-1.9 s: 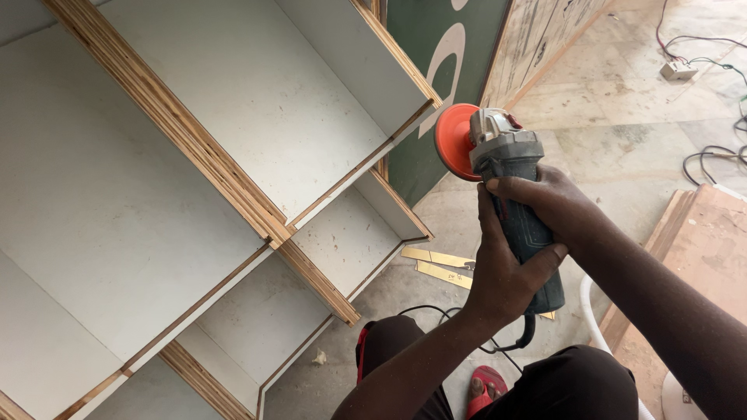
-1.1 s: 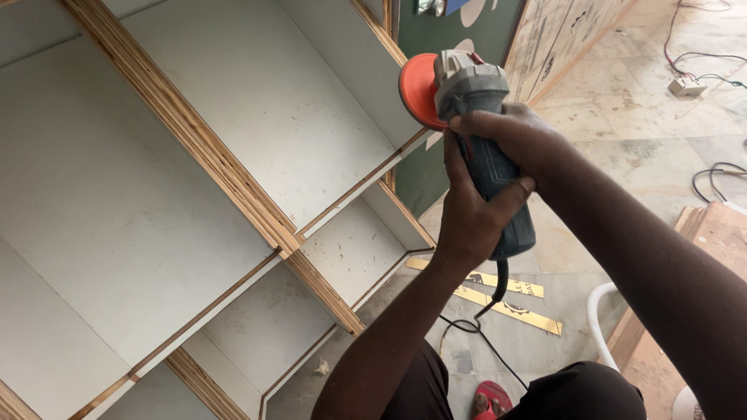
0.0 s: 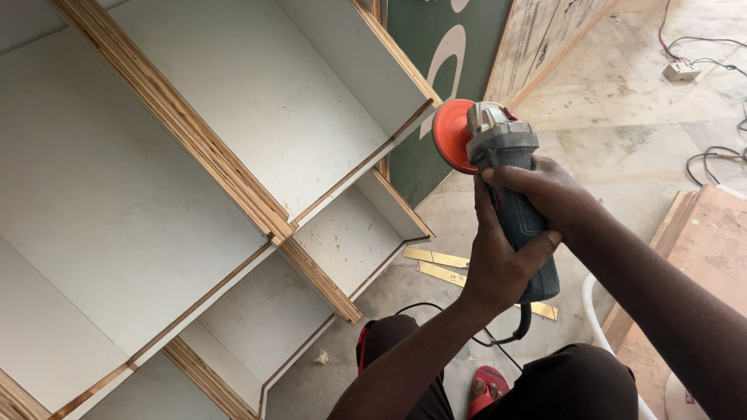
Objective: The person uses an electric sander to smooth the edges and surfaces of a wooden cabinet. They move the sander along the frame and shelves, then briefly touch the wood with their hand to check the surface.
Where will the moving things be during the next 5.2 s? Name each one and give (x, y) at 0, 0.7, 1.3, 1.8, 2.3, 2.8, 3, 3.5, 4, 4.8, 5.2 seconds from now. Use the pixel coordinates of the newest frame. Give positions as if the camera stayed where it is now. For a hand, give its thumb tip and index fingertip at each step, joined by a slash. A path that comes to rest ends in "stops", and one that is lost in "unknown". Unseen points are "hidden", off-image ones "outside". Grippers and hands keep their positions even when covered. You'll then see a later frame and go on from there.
electric sander with orange disc: (509, 184) (521, 191) (487, 163) (495, 176) (507, 183) (530, 205) (524, 235) (467, 242) (423, 212) (414, 220) (413, 220)
left hand: (553, 238)/(483, 170) (562, 254)/(493, 178) (535, 206)/(458, 151) (544, 225)/(470, 165) (552, 235)/(482, 172) (556, 270)/(505, 192) (527, 292)/(502, 221) (468, 284)/(448, 235) (432, 251)/(409, 208) (424, 256)/(402, 216) (423, 255)/(400, 215)
right hand: (493, 176)/(492, 181) (505, 185)/(501, 183) (469, 153)/(471, 160) (479, 170)/(478, 172) (490, 177)/(492, 180) (517, 205)/(513, 203) (511, 233)/(510, 229) (456, 237)/(456, 240) (411, 208)/(417, 212) (400, 215)/(407, 216) (399, 216)/(407, 216)

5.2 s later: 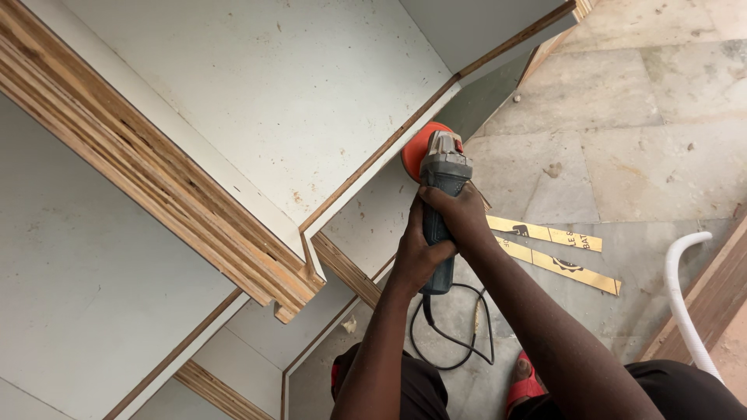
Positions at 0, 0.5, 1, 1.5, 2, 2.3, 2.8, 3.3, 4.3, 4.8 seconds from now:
electric sander with orange disc: (442, 196) (440, 197) (440, 197) (446, 190) (448, 189) (450, 189) (461, 201) (466, 192) (471, 204) (466, 189)
left hand: (456, 248)/(423, 186) (454, 247)/(421, 187) (455, 249)/(422, 189) (460, 241)/(428, 183) (459, 240)/(428, 180) (460, 241)/(430, 181) (467, 251)/(440, 189) (471, 237)/(448, 176) (474, 243)/(461, 188) (472, 227)/(457, 175)
right hand: (425, 192)/(432, 187) (424, 192)/(432, 189) (425, 192)/(433, 192) (432, 184)/(435, 188) (435, 184)/(437, 187) (435, 183)/(438, 187) (449, 193)/(449, 193) (453, 180)/(452, 186) (463, 191)/(456, 201) (457, 177)/(453, 185)

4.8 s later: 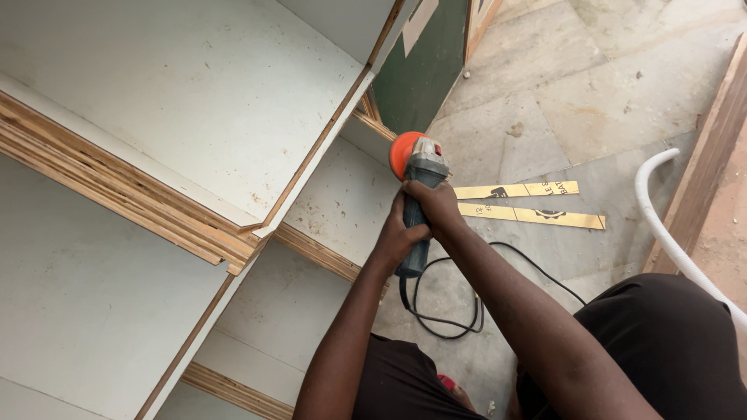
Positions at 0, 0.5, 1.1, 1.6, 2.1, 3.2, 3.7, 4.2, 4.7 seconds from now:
electric sander with orange disc: (420, 194) (458, 222) (400, 194) (412, 186) (388, 174) (420, 197) (468, 188) (510, 161) (515, 157)
left hand: (429, 232)/(409, 183) (464, 264)/(443, 209) (409, 240)/(391, 189) (411, 234)/(393, 176) (390, 223)/(374, 170) (415, 243)/(403, 189) (464, 262)/(438, 189) (483, 285)/(459, 200) (512, 258)/(468, 192)
right hand: (409, 185)/(413, 192) (449, 212)/(446, 218) (384, 189)/(390, 195) (397, 179)/(397, 187) (373, 169)/(381, 172) (405, 190)/(405, 199) (449, 179)/(449, 179) (487, 156)/(487, 151) (511, 146)/(496, 151)

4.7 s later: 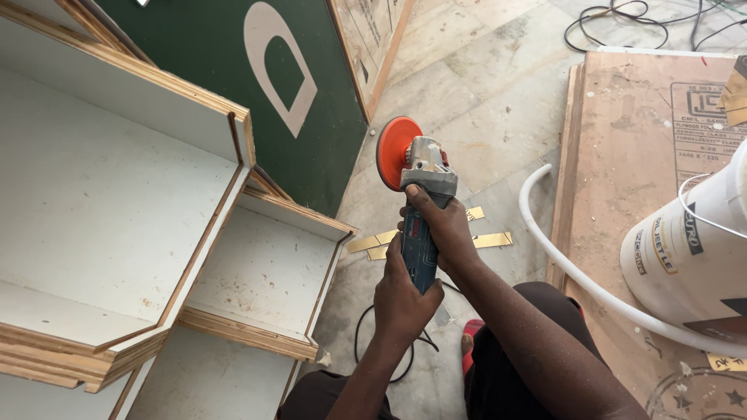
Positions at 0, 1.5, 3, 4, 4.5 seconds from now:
electric sander with orange disc: (424, 198) (439, 200) (422, 182) (479, 192) (471, 191)
left hand: (439, 282)/(395, 231) (450, 270)/(415, 229) (431, 244)/(402, 210) (477, 254)/(446, 216) (423, 253)/(412, 232)
right hand: (412, 191)/(411, 195) (423, 198)/(426, 198) (406, 179)/(413, 174) (457, 192)/(460, 192) (451, 194)/(459, 186)

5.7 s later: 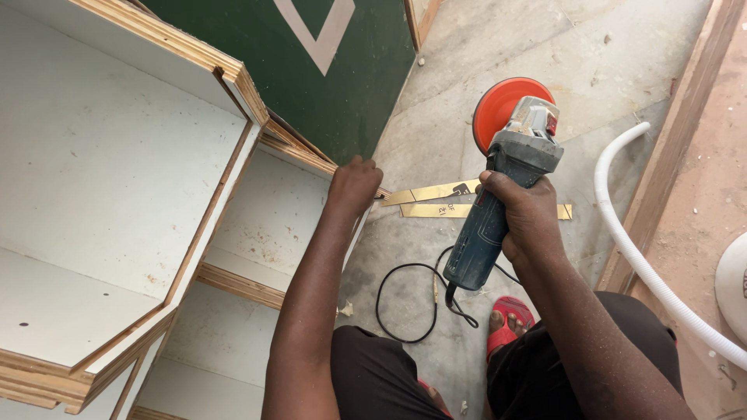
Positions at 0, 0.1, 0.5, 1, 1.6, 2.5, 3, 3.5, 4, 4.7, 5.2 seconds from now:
electric sander with orange disc: (514, 175) (513, 176) (507, 177) (505, 184) (501, 190) (500, 193) stops
left hand: (366, 181)/(371, 182) (367, 183)/(371, 184) (357, 182)/(361, 185) (353, 172)/(355, 175) (350, 175)/(357, 176) (341, 169)/(347, 168) (327, 179)/(332, 160) (305, 171)/(318, 154) (305, 158)/(306, 159) (312, 164)/(316, 160) (351, 177)/(354, 178)
right hand: (484, 178)/(497, 165) (485, 177)/(497, 166) (479, 180)/(489, 169) (479, 184)/(489, 172) (475, 190)/(484, 178) (476, 191)/(480, 183) (478, 196)/(482, 188) stops

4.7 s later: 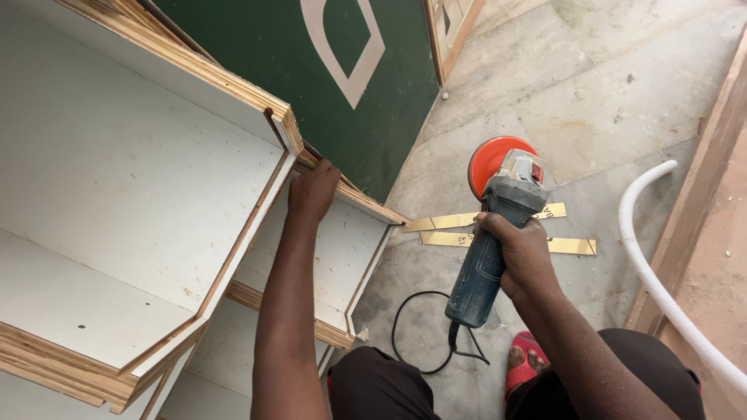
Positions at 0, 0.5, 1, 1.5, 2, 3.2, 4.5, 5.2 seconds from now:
electric sander with orange disc: (504, 219) (506, 220) (505, 221) (507, 222) (498, 236) (499, 223) (481, 231) (457, 245)
left hand: (325, 181)/(329, 177) (362, 194)/(364, 196) (357, 183)/(361, 185) (382, 198)/(383, 204) (404, 225)/(390, 230) (317, 146)/(243, 114) (424, 266)/(389, 222) (456, 330)/(412, 284)
right hand: (481, 217)/(487, 211) (485, 218)/(488, 213) (484, 218)/(486, 214) (488, 218)/(488, 216) (479, 230)/(482, 226) (481, 223)/(484, 216) (467, 234)/(466, 216) (449, 248)/(438, 237)

